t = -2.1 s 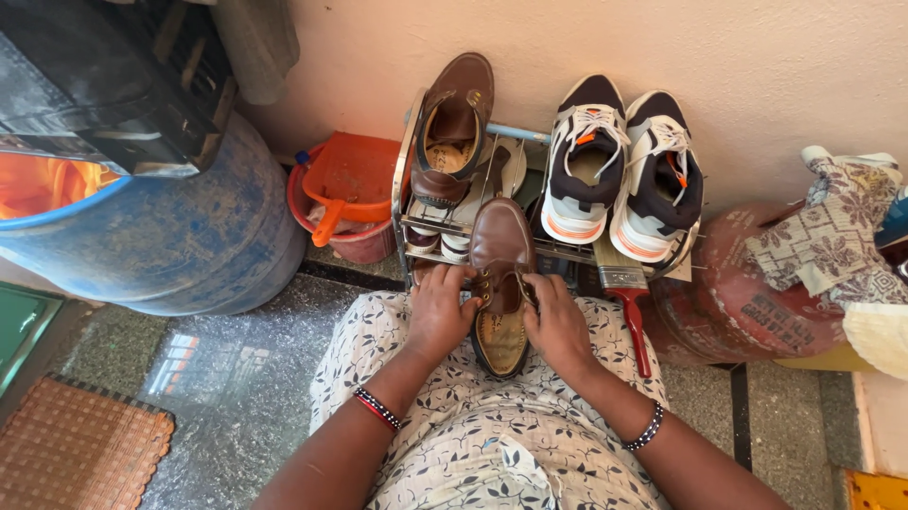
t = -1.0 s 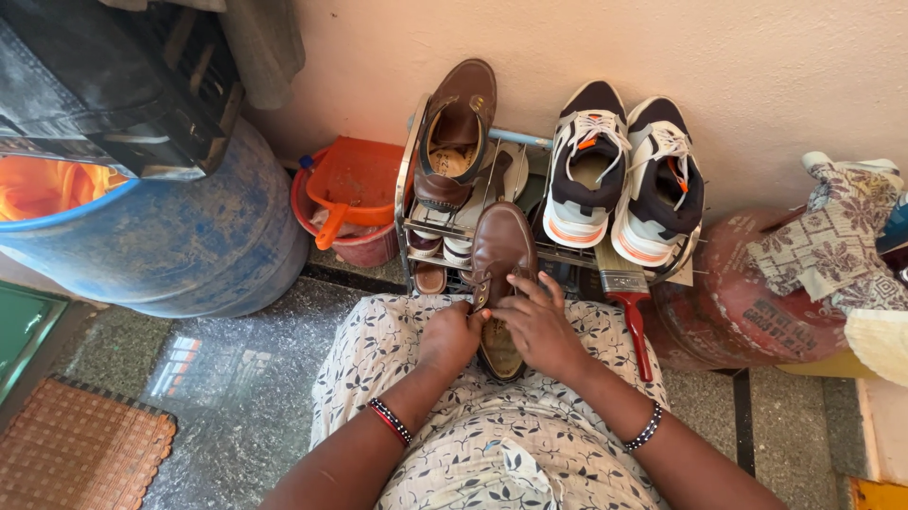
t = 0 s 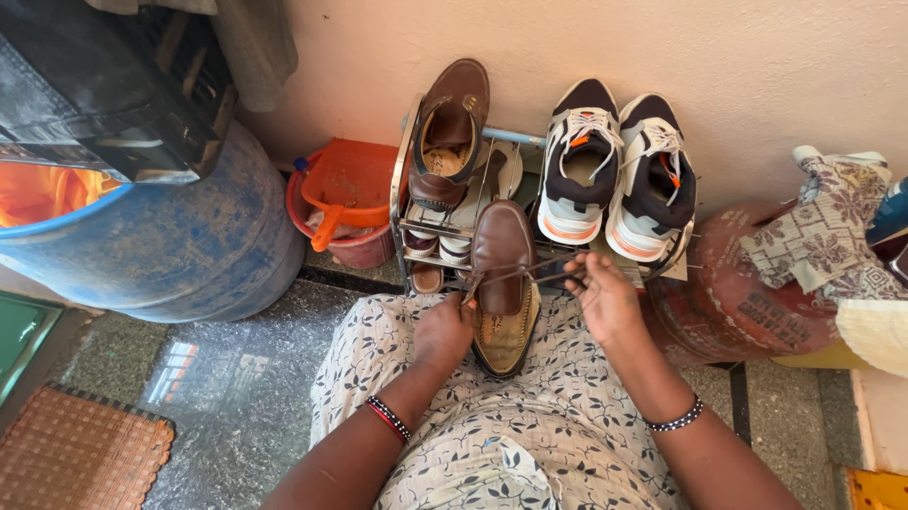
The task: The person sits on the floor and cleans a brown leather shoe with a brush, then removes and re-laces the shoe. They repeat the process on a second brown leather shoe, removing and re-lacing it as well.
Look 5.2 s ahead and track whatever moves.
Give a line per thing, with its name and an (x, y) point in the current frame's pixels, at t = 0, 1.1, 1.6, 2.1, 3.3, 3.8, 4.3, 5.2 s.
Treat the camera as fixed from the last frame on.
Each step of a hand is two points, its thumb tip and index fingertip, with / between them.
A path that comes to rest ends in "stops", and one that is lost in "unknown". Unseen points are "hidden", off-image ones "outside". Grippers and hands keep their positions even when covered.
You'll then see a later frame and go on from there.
brown leather shoe: (502, 288) (501, 288) (501, 291) (507, 297) (513, 305) (501, 316) stops
brown shoelace: (542, 273) (535, 313) (507, 372) (505, 288) (455, 206) (324, 416) (441, 440) (500, 341)
left hand: (466, 305)/(461, 303) (465, 299)/(460, 293) (472, 304)/(455, 275) (489, 287)/(483, 248) (377, 111)/(383, 111) (270, 420)/(282, 385) (427, 369)/(434, 374) (449, 316)/(453, 316)
right hand: (591, 256)/(585, 262) (538, 370)/(531, 365) (532, 401)/(521, 396) (518, 319)/(537, 296) (535, 316)/(545, 313) (540, 338)/(552, 332) (518, 420)/(440, 391) (593, 352)/(570, 323)

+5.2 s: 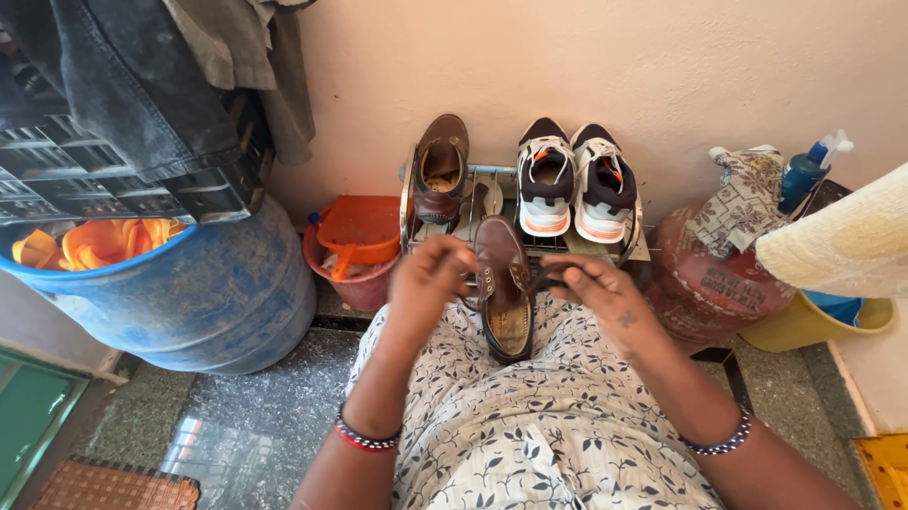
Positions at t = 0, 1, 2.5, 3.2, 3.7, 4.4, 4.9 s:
brown shoelace: (504, 272) (501, 311) (536, 311) (498, 311) (503, 323) (507, 320) (507, 313)
left hand: (466, 254)/(468, 256) (439, 239)/(452, 241) (536, 297)/(547, 289) (487, 311)/(493, 299) (474, 316)/(471, 289) (462, 292)/(467, 289) (475, 289)/(479, 289)
right hand: (571, 275)/(552, 264) (510, 349)/(503, 356) (520, 319)/(512, 301) (503, 319)/(498, 309) (529, 326)/(504, 291) (542, 295)/(532, 283) (520, 335)/(498, 330)

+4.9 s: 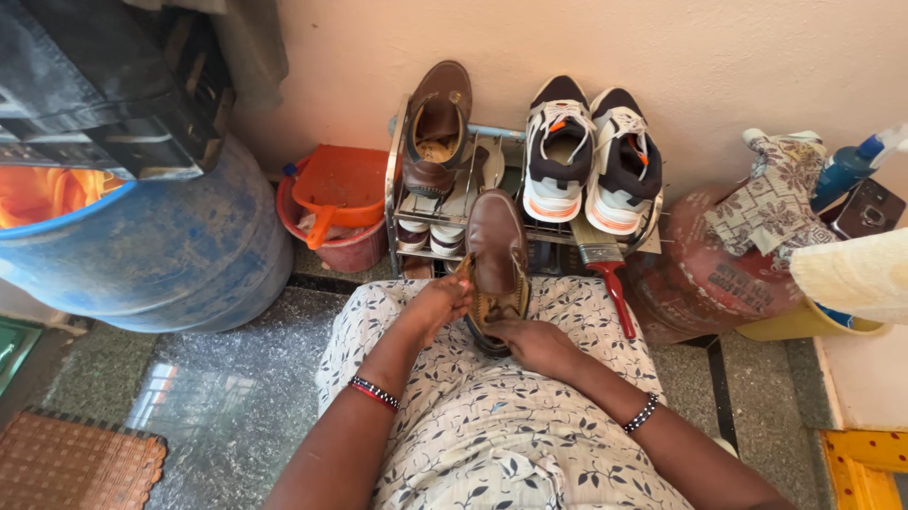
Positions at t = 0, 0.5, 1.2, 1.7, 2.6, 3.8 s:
left hand: (462, 282)/(467, 279) (479, 287)/(477, 277) (486, 296)/(488, 287) (474, 287)/(476, 282) (484, 286)/(488, 274) (481, 295)/(478, 269)
right hand: (509, 341)/(485, 332) (587, 279)/(578, 262) (533, 299)/(518, 273) (542, 284)/(535, 271) (538, 289)/(533, 274) (584, 302)/(555, 277)

